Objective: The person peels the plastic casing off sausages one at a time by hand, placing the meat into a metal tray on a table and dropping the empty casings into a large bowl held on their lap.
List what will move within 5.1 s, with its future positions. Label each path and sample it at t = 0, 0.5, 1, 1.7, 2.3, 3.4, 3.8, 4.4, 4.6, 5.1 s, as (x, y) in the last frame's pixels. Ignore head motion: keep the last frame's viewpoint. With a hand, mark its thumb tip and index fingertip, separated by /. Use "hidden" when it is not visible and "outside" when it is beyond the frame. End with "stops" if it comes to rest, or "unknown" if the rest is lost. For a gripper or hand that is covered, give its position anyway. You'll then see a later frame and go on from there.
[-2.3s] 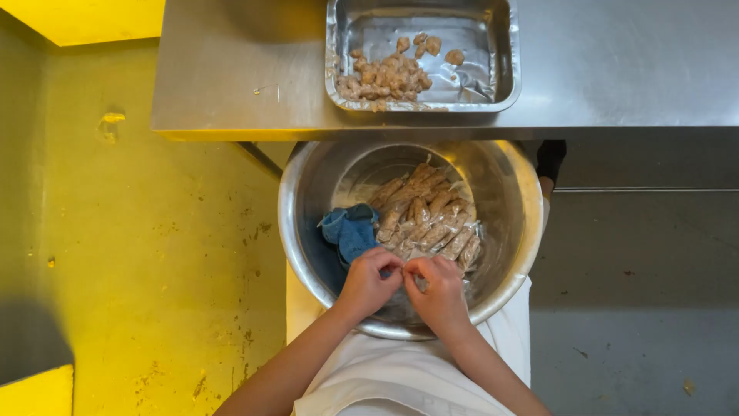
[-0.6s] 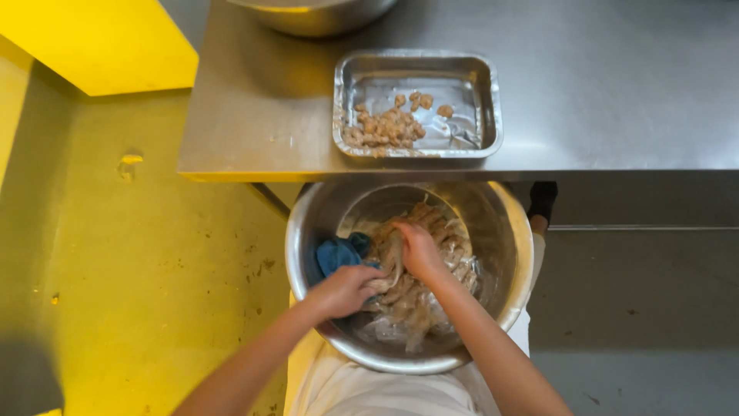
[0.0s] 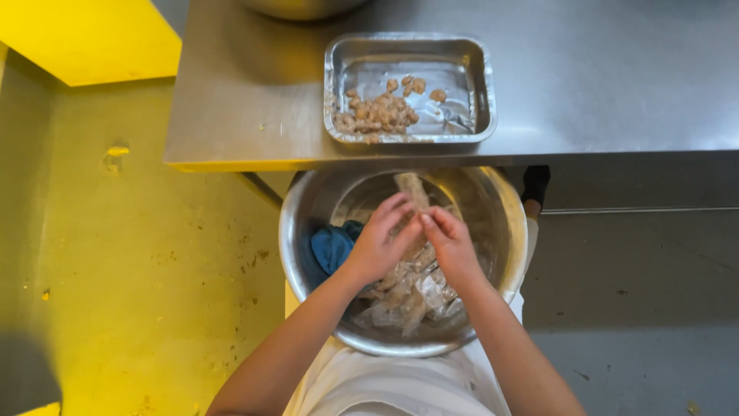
blue cloth: (333, 245) (333, 245) (333, 245) (333, 245) (333, 245) (333, 245) (333, 245) (351, 257) (377, 271) (348, 252)
sausage in plastic casing: (420, 231) (410, 281) (413, 277) (480, 270) (414, 261) (407, 301) (407, 302) (415, 296) (411, 295) (382, 267)
left hand: (419, 228)/(415, 209) (364, 197)/(365, 186) (402, 262)/(404, 258) (331, 163)/(345, 105) (391, 251)/(376, 204) (400, 289)/(398, 283) (398, 285)/(401, 281) (386, 279)/(384, 267) (397, 274)/(390, 271) (370, 266)/(353, 232)
right hand: (423, 217)/(415, 219) (409, 260)/(401, 267) (411, 261)/(406, 267) (483, 260)/(469, 259) (412, 252)/(408, 251) (404, 285)/(407, 279) (407, 287)/(401, 279) (418, 276)/(413, 273) (401, 278)/(396, 281) (384, 249)/(375, 250)

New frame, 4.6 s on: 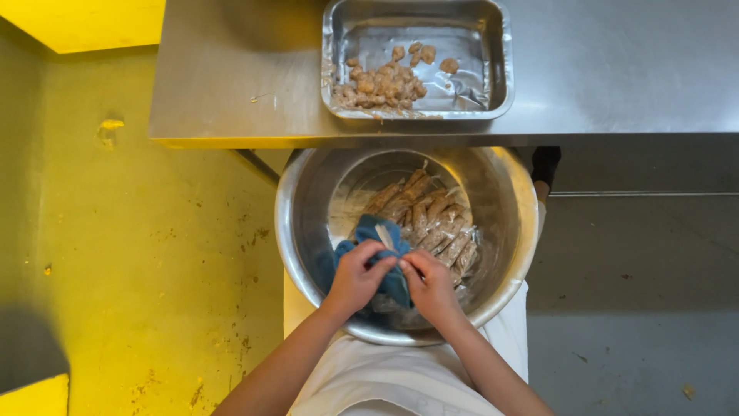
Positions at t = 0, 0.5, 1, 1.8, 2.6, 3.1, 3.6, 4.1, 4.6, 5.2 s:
blue cloth: (376, 257) (347, 235) (343, 242) stops
sausage in plastic casing: (412, 281) (382, 251) hidden hidden hidden hidden hidden hidden hidden hidden
sausage in plastic casing: hidden hidden hidden (388, 262) (405, 274) (500, 259) (422, 242) (417, 261) (406, 284) (403, 273)
left hand: (398, 260)/(391, 256) (370, 250)/(352, 214) (329, 175)/(337, 147) (387, 189)/(401, 206) (403, 261)/(409, 245) (364, 99)/(392, 68) (417, 244)/(428, 258) (407, 249)/(403, 236) (399, 274)/(398, 269) (378, 219)/(384, 213)
right hand: (402, 263)/(397, 266) (385, 233)/(376, 234) (411, 214)/(411, 210) (392, 228)/(386, 234) (399, 263)/(401, 272) (499, 249)/(483, 247) (422, 216)/(418, 218) (416, 247)/(414, 242) (405, 270)/(407, 261) (400, 251)/(392, 252)

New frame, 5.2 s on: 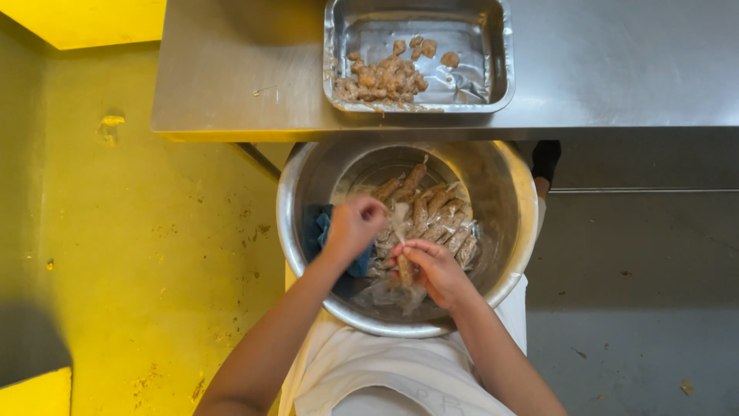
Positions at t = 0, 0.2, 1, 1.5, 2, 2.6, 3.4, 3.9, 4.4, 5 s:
blue cloth: (335, 239) (354, 242) (351, 252) (351, 252) (356, 251) (359, 258) stops
sausage in plastic casing: (404, 268) (414, 266) (356, 249) hidden hidden hidden hidden hidden hidden hidden
sausage in plastic casing: hidden hidden hidden hidden hidden (406, 260) (463, 250) (469, 246) (417, 258) (417, 289)
left hand: (380, 215)/(386, 209) (363, 236)/(364, 226) (359, 260)/(362, 230) (359, 216)/(360, 203) (348, 249)/(349, 237) (392, 183)/(402, 206) (437, 232)/(437, 220) (383, 195)/(389, 152) (411, 226)/(414, 233) (412, 279)/(412, 274)
right hand: (402, 247)/(394, 247) (410, 248)/(403, 247) (379, 206)/(371, 196) (394, 201)/(395, 199) (396, 203)/(398, 201) (409, 234)/(397, 239) (461, 246)/(453, 259) (462, 232)/(461, 234) (415, 244)/(415, 238) (414, 276)/(414, 275)

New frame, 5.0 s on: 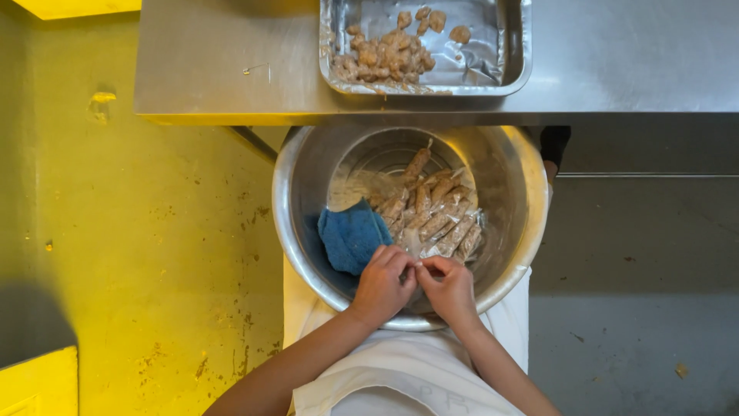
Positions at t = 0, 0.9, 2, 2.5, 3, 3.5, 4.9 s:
sausage in plastic casing: (418, 281) (412, 277) (391, 272) hidden hidden hidden hidden
sausage in plastic casing: (417, 164) (417, 164) (417, 164) (418, 167) (421, 222) (410, 265) (495, 252)
left hand: (413, 271)/(413, 266) (393, 223)/(393, 217) (356, 231)/(353, 229) (345, 183)/(356, 156) (422, 196)/(425, 197) (380, 170)/(388, 187) (348, 145)/(356, 76)
right hand: (415, 266)/(415, 265) (408, 252)/(400, 252) (381, 262)/(377, 269) (415, 189)/(402, 165) (406, 232)/(415, 231) (412, 239)/(404, 246) (504, 232)/(483, 235)

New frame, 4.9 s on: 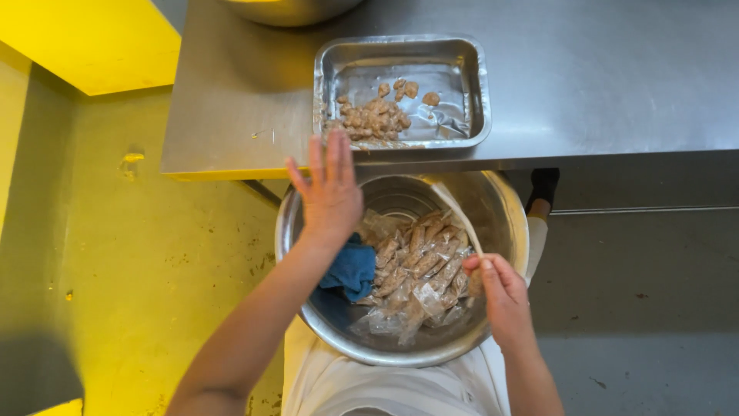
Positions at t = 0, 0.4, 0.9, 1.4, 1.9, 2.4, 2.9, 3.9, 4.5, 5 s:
blue cloth: (349, 269) (349, 269) (349, 269) (349, 269) (349, 269) (349, 269) (349, 269) (344, 277) (333, 277) (333, 277)
sausage in plastic casing: (475, 283) (468, 301) (413, 262) (418, 271) (407, 282) (413, 308) (406, 309) (379, 310) hidden hidden
left hand: (340, 191)/(344, 135) (320, 176)/(365, 118) (348, 210)/(366, 185) (412, 265)/(404, 225) (407, 260)/(409, 256) (407, 301)/(405, 297) (402, 299)/(402, 291) (363, 277)/(363, 293) (353, 240)/(361, 221) (428, 255)/(430, 236)
right hand: (482, 265)/(464, 268) (471, 281)/(458, 290) (419, 251)/(416, 254) (415, 258)/(416, 262) (403, 272)/(407, 269) (415, 292)/(415, 282) (411, 299)/(404, 293) (367, 303)/(368, 308) (423, 277)/(417, 268) (426, 266)/(428, 257)

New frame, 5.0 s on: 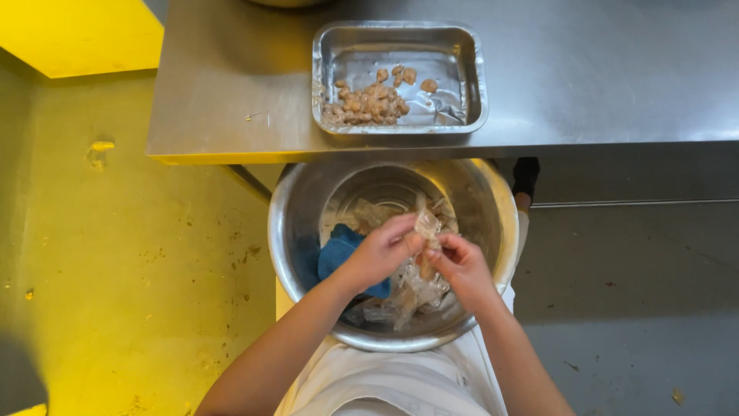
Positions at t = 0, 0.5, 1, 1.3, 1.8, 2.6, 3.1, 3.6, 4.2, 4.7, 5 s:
blue cloth: (344, 258) (344, 258) (344, 258) (344, 258) (344, 258) (344, 258) (344, 258) (344, 258) (344, 258) (358, 245) (345, 244)
sausage in plastic casing: (427, 259) (414, 289) (414, 273) (441, 263) (468, 262) (410, 272) (400, 293) (401, 272) (407, 283) (386, 282) (376, 276)
left hand: (426, 240)/(427, 222) (387, 197)/(395, 216) (402, 248)/(408, 237) (419, 256)/(418, 242) (299, 170)/(317, 129) (400, 263)/(400, 252) (392, 283)/(395, 277) (395, 256)/(394, 254) (384, 256)/(387, 250) (370, 254)/(372, 248) (320, 228)/(321, 221)
right hand: (422, 252)/(424, 243) (418, 261)/(407, 270) (404, 251)/(394, 256) (436, 253)/(429, 263) (458, 247)/(453, 248) (409, 262)/(410, 258) (399, 280)/(403, 271) (402, 258)/(406, 250) (411, 260)/(403, 262) (377, 268)/(375, 275) (366, 260)/(360, 267)

